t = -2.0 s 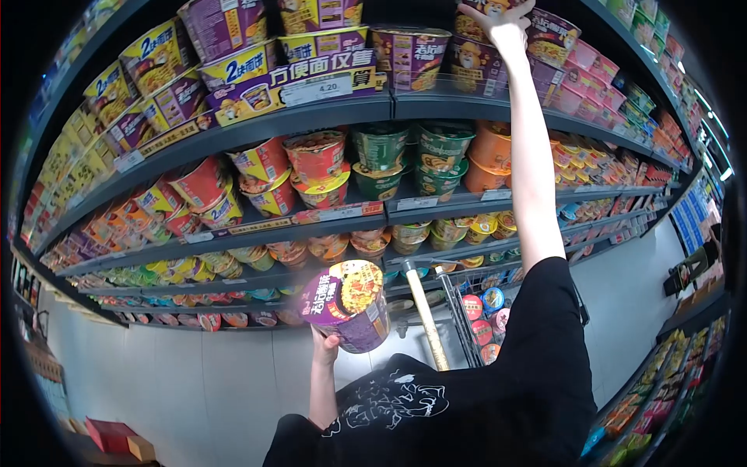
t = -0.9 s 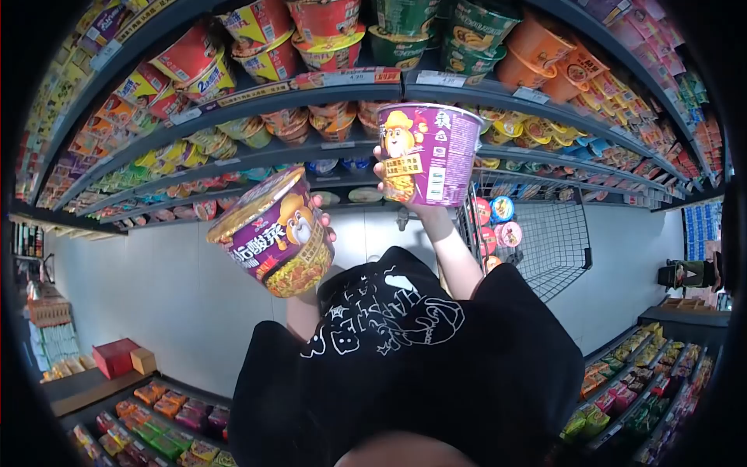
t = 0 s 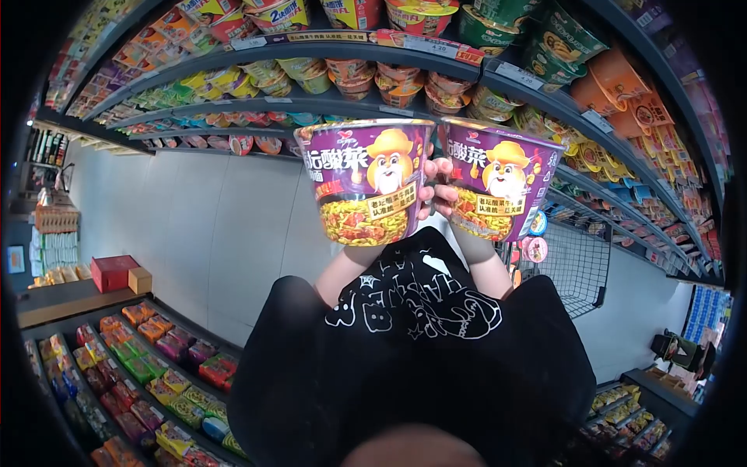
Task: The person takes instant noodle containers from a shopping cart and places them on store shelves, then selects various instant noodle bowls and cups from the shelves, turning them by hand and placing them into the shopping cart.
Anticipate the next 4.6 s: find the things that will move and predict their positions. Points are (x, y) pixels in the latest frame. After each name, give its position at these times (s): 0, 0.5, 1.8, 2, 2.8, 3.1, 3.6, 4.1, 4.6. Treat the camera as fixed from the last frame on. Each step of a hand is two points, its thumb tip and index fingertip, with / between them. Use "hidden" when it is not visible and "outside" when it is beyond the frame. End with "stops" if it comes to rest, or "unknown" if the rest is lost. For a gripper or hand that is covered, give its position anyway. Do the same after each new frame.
purple instant noodle bowl: (365, 181) (370, 189) (365, 180) (359, 174) (492, 234) (520, 285) (534, 300) (521, 295) (478, 290)
wire shopping cart with gold handle: (558, 259) (558, 259) (558, 259) (558, 259) (558, 259) (558, 259) (564, 257) (533, 304) (496, 327)
left hand: (373, 160)/(426, 150) (383, 162)/(431, 155) (351, 160)/(413, 147) (347, 160)/(401, 143) (456, 271)/(474, 190) (499, 313)/(550, 266) (485, 290)/(471, 281) (493, 279)/(480, 276) (425, 249)/(428, 245)

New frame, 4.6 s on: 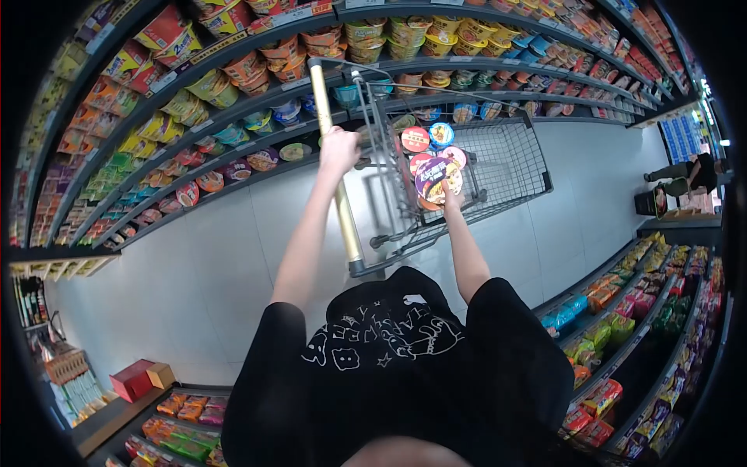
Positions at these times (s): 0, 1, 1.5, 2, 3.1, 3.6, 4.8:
purple instant noodle bowl: (435, 182) (431, 223) (415, 220) (415, 220) hidden hidden hidden
wire shopping cart with gold handle: (449, 167) (420, 168) (406, 168) (367, 187) (267, 205) (204, 219) (129, 215)
left hand: (354, 147)/(355, 143) (330, 224)/(326, 218) (340, 222)/(332, 213) (340, 272)/(337, 257) (242, 305)/(243, 298) (192, 291)/(194, 286) (125, 261)/(128, 256)
right hand: (445, 178)/(451, 181) (437, 229)/(439, 222) (404, 205)/(401, 198) (281, 182)/(297, 143) (242, 160)/(243, 158) (188, 195)/(191, 193) (130, 191)/(134, 192)

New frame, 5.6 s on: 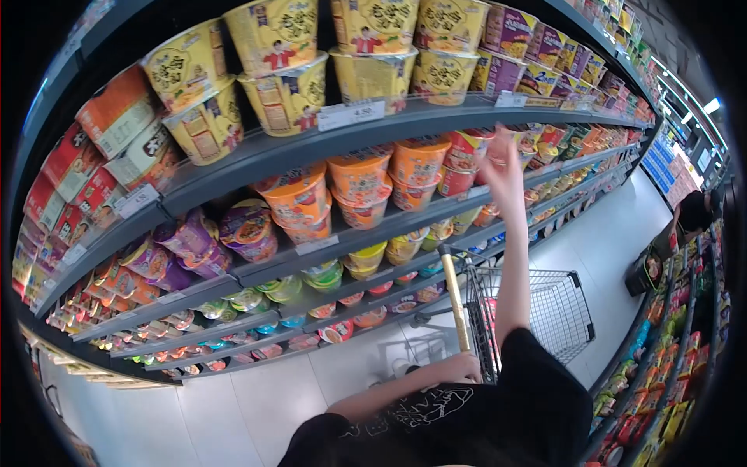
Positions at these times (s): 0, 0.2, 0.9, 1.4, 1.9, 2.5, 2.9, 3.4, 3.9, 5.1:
wire shopping cart with gold handle: (525, 315) (521, 314) (521, 295) stops
yellow chicken soup noodle bowl: (451, 23) (449, 30) (461, 182) (380, 295) (403, 283) (388, 280) stops
left hand: (472, 387)/(476, 382) (478, 384)/(478, 381) (450, 314)/(452, 304) (340, 289)/(353, 280) (417, 310)/(369, 269) (406, 310)/(359, 280) (406, 311)/(364, 288) (408, 314)/(358, 286) stops
right hand: (477, 154)/(498, 128) (446, 33)/(496, 16) (440, 226)/(490, 186) (416, 298)/(392, 270) (419, 270)/(395, 271) (415, 267)/(395, 269) unknown

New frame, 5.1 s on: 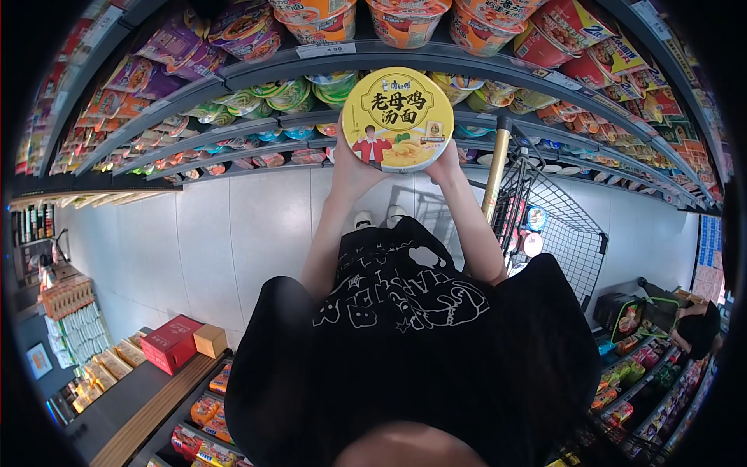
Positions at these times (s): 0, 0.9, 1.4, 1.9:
yellow chicken soup noodle bowl: (397, 120) (395, 156) (398, 153) (406, 143)
left hand: (406, 167)/(352, 108) (328, 123)/(380, 99) (337, 122)/(389, 96) (375, 145)/(362, 94)
right hand: (434, 120)/(410, 113) (418, 137)/(404, 116) (427, 130)/(416, 118) (421, 123)/(408, 120)

